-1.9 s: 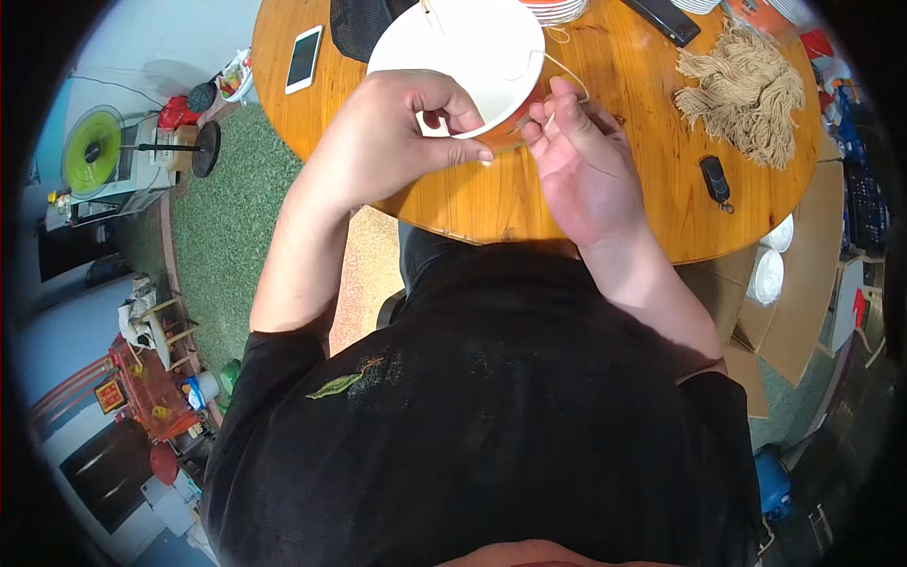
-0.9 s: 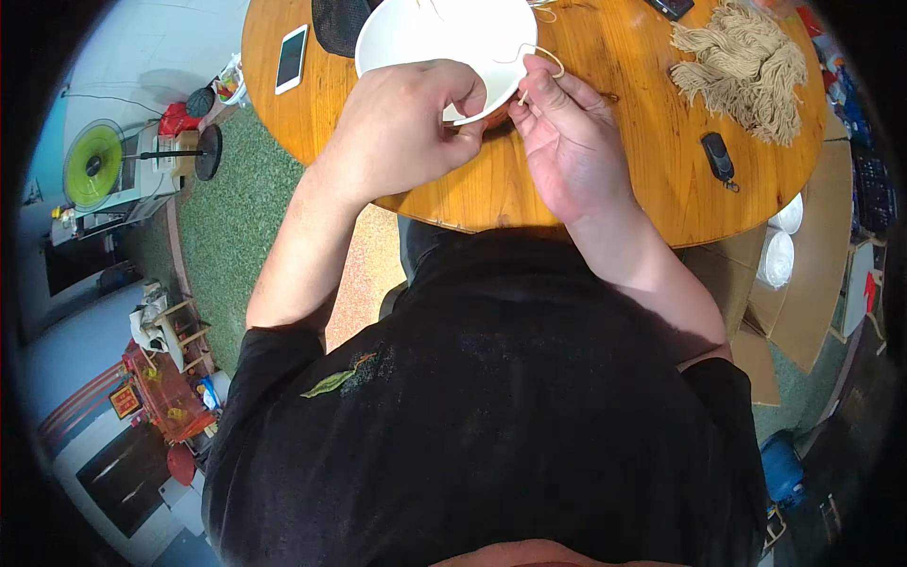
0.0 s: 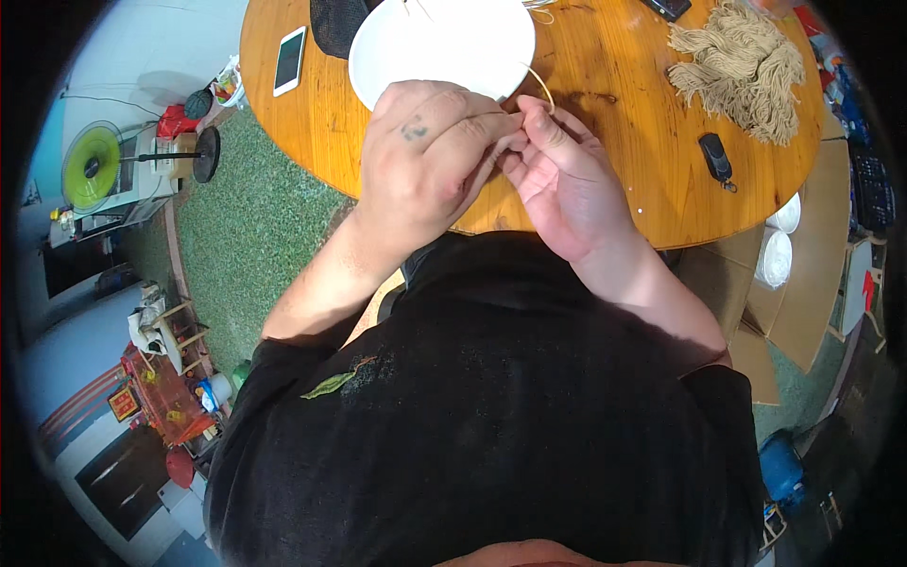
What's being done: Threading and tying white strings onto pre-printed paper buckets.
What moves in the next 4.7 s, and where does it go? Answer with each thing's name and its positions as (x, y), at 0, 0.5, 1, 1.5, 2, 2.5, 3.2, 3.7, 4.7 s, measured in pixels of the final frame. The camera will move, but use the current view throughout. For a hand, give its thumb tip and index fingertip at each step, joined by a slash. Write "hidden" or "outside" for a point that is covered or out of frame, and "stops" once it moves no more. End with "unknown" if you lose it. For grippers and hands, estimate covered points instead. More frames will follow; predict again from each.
piece of off-white string: (541, 84) (511, 128) (501, 96) (506, 102) (507, 98) (506, 99) (516, 89) (509, 104) (503, 101)
left hand: (509, 141)/(510, 122) (501, 152)/(501, 141) (497, 117)/(483, 107) (473, 143)/(476, 84) (472, 128)/(482, 100) (475, 130)/(483, 107) (447, 116)/(481, 105) (482, 117)/(489, 114) (482, 96)/(486, 99)
right hand: (541, 111)/(521, 97) (507, 160)/(514, 129) (499, 126)/(494, 103) (509, 146)/(512, 143) (501, 136)/(509, 136) (499, 135)/(507, 134) (496, 134)/(500, 132) (506, 131)/(514, 130) (530, 116)/(548, 106)

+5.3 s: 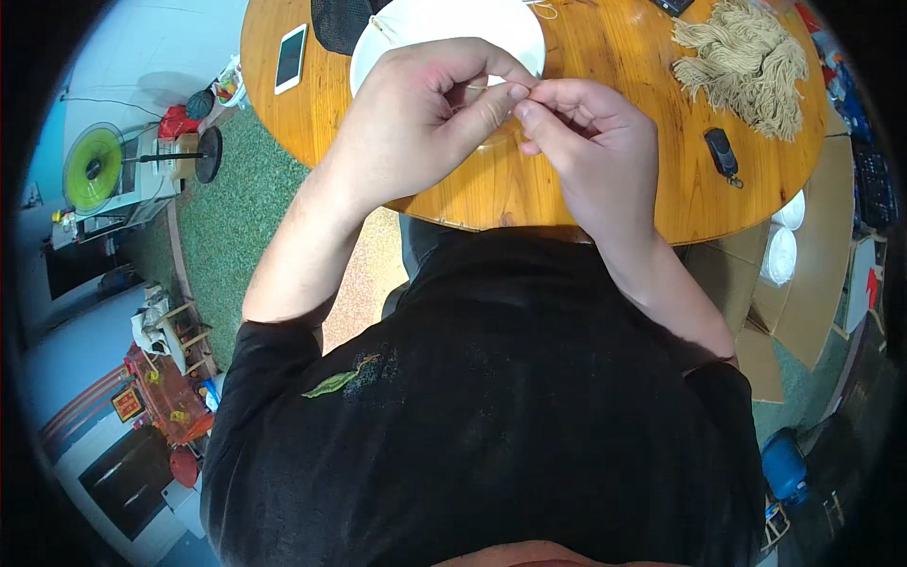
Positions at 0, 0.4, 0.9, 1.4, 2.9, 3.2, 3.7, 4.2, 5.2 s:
white and orange paper bucket: (448, 50) (453, 48) (452, 49) (456, 49) (452, 62) (454, 60) (462, 69) (480, 75) (481, 74)
piece of off-white string: (529, 89) (534, 99) (544, 90) (534, 98) (512, 117) (513, 118) (521, 112) (533, 134) (536, 140)
left hand: (506, 98)/(513, 79) (516, 111)/(536, 70) (513, 114)/(531, 96) (509, 101)/(510, 88) (504, 107)/(516, 116) (509, 110)/(521, 118) (517, 98)/(513, 101) (531, 161)/(539, 127) (542, 154)/(560, 141)
right hand: (524, 107)/(522, 98) (545, 100)/(530, 99) (551, 111)/(534, 100) (527, 114)/(531, 95) (524, 130)/(537, 123) (527, 123)/(541, 122) (547, 139)/(561, 135) (573, 157)/(550, 161) (591, 171)/(570, 176)

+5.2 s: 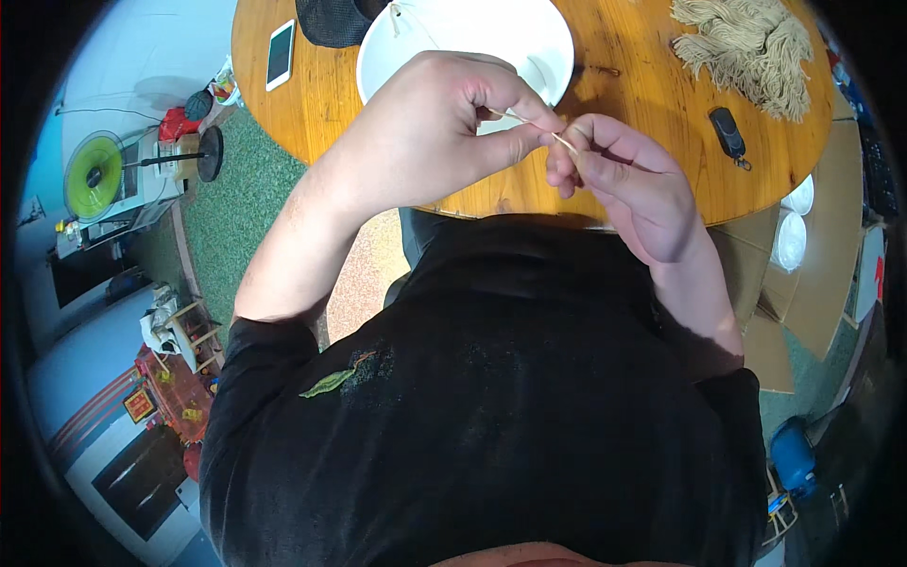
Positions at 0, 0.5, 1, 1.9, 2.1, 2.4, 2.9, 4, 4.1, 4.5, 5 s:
white and orange paper bucket: (465, 57) (465, 56) (462, 55) (460, 56) (456, 59) (460, 64) (459, 76) (473, 72) (471, 73) (479, 72) (472, 66)
piece of off-white string: (527, 122) (529, 119) (528, 117) (513, 103) (517, 104) (519, 106) (533, 119) (568, 90) (568, 91) (578, 97) (562, 101)
left hand: (534, 137)/(552, 123) (509, 106)/(489, 96) (506, 107)/(491, 98) (504, 105)/(496, 95) (492, 103)/(487, 95) (485, 105)/(501, 93) (534, 107)/(536, 94) (550, 123)/(529, 88) (551, 124)/(530, 88) (554, 127)/(536, 88) (555, 124)/(531, 95)
right hand: (587, 153)/(566, 159) (566, 159)/(570, 160) (589, 129)/(579, 120) (544, 111)/(536, 91) (538, 99)/(530, 88) (538, 108)/(528, 101) (538, 121)/(536, 125) (571, 108)/(551, 106) (571, 109)/(552, 107) (582, 126)/(576, 114) (581, 125)/(588, 110)

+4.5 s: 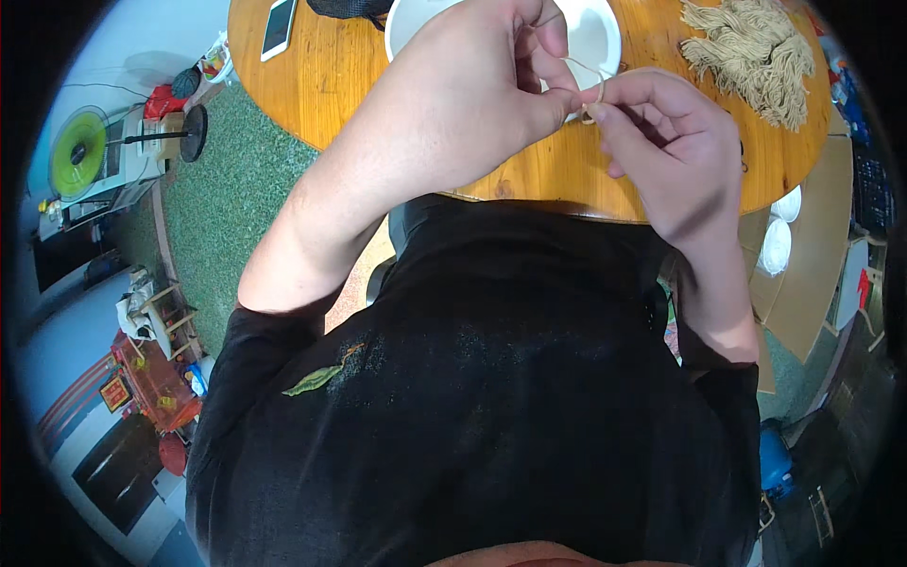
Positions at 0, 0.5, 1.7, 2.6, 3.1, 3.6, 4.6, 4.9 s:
piece of off-white string: (598, 79) (582, 81) (600, 77) (591, 85) (602, 81) (615, 75) (620, 86) (619, 87)
left hand: (573, 105)/(561, 64) (575, 102)/(555, 70) (578, 97)/(578, 70) (575, 99)/(568, 72) (577, 92)/(570, 79) (598, 100)/(602, 75) (582, 108)/(591, 81) (586, 105)/(591, 73)
right hand: (598, 109)/(591, 97) (596, 108)/(605, 94) (600, 101)/(601, 85) (599, 96)/(609, 83) (594, 90)/(609, 80) (603, 89)/(613, 73) (617, 110)/(613, 93) (618, 106)/(613, 88)

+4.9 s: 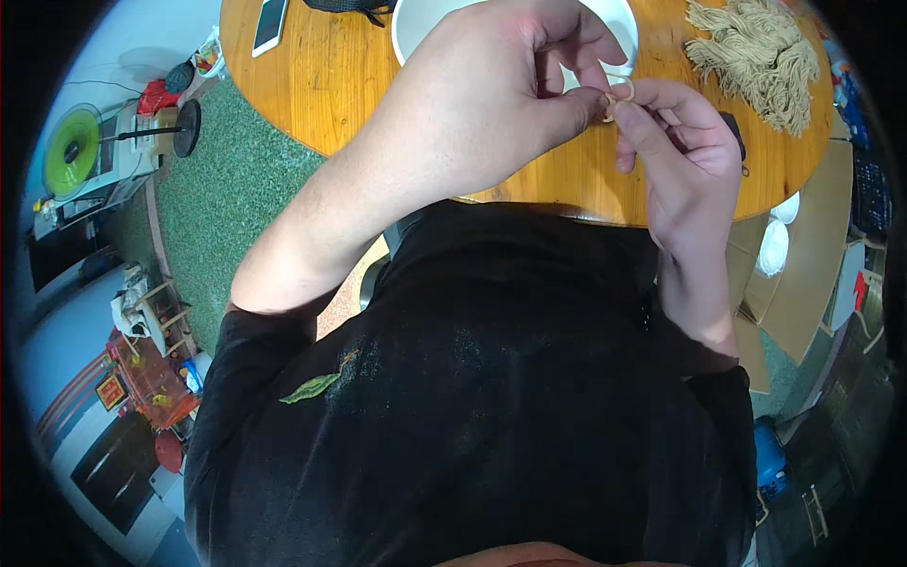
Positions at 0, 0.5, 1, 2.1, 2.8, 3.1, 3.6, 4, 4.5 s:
piece of off-white string: (624, 89) (623, 91) (620, 90) (605, 97) (612, 91) (611, 92) (619, 98) (620, 107) (619, 108)
left hand: (589, 108)/(595, 74) (591, 101)/(585, 69) (587, 100)/(588, 76) (585, 99)/(583, 77) (597, 100)/(580, 80) (586, 112)/(571, 91) (590, 106)/(590, 94) (598, 111)/(599, 103) (599, 114)/(591, 106)
right hand: (622, 110)/(617, 90) (617, 112)/(612, 101) (610, 117)/(616, 103) (615, 118)/(612, 105) (606, 114)/(615, 98) (608, 113)/(619, 97) (612, 104)/(631, 102) (613, 110)/(626, 111) (608, 113)/(621, 113)

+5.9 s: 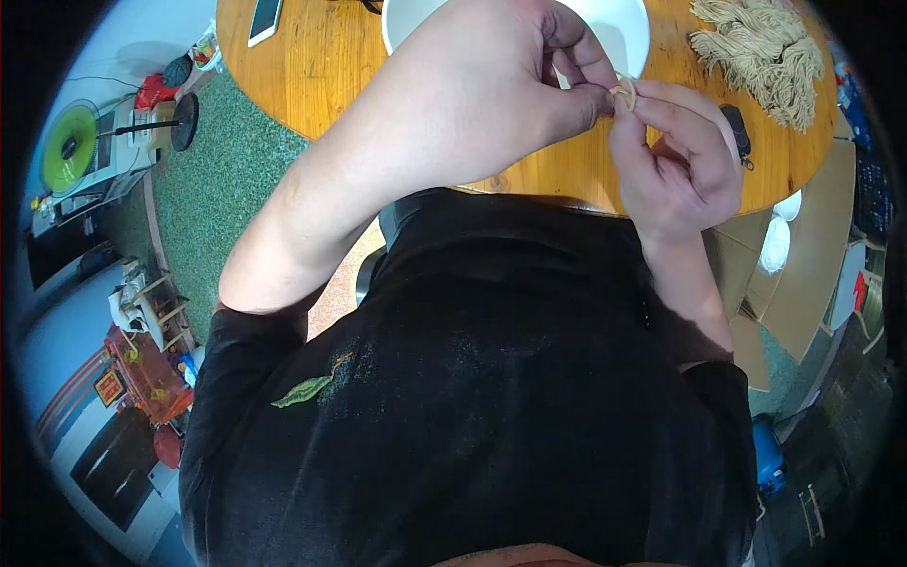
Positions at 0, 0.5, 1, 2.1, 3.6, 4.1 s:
white and orange paper bucket: (516, 28) (517, 31) (521, 32) (525, 27) (543, 12) (566, 12)
piece of off-white string: (625, 92) (618, 96) (614, 97) (628, 91) (625, 69) (661, 78)
left hand: (596, 108)/(592, 101) (588, 118)/(575, 111) (587, 122)/(587, 114) (588, 110)/(604, 93) (625, 87)/(629, 70) (646, 104)/(671, 90)
right hand: (613, 103)/(637, 101) (614, 108)/(631, 101) (611, 110)/(627, 105) (616, 107)/(631, 92) (658, 97)/(645, 73) (660, 82)/(631, 76)

